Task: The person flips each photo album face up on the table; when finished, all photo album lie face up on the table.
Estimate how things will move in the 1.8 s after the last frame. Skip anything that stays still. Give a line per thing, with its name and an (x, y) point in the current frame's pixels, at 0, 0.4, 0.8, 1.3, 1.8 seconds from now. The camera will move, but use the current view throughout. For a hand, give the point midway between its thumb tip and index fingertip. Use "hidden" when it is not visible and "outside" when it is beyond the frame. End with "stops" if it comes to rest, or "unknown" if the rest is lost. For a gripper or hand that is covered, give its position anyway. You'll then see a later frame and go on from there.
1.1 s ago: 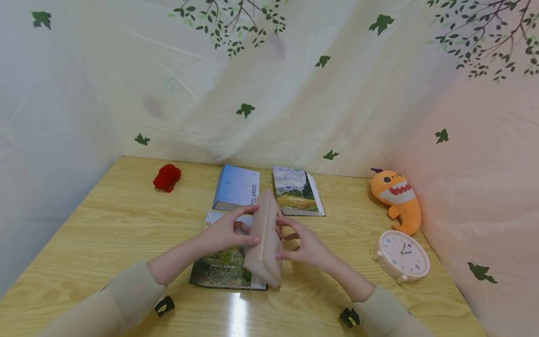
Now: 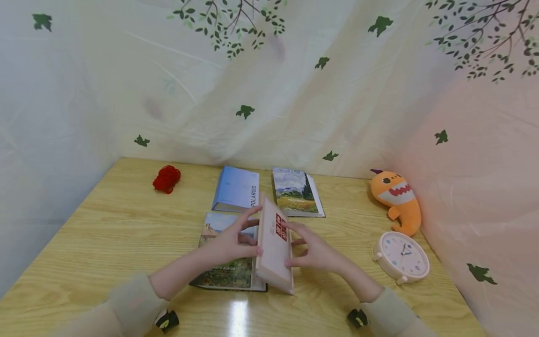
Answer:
pink photo album with red characters: (275, 245) (288, 248) (301, 249) (306, 252) (308, 256)
left hand: (264, 225) (274, 233) (284, 237) (287, 243) (287, 252)
right hand: (284, 241) (295, 243) (310, 244) (318, 243) (320, 245)

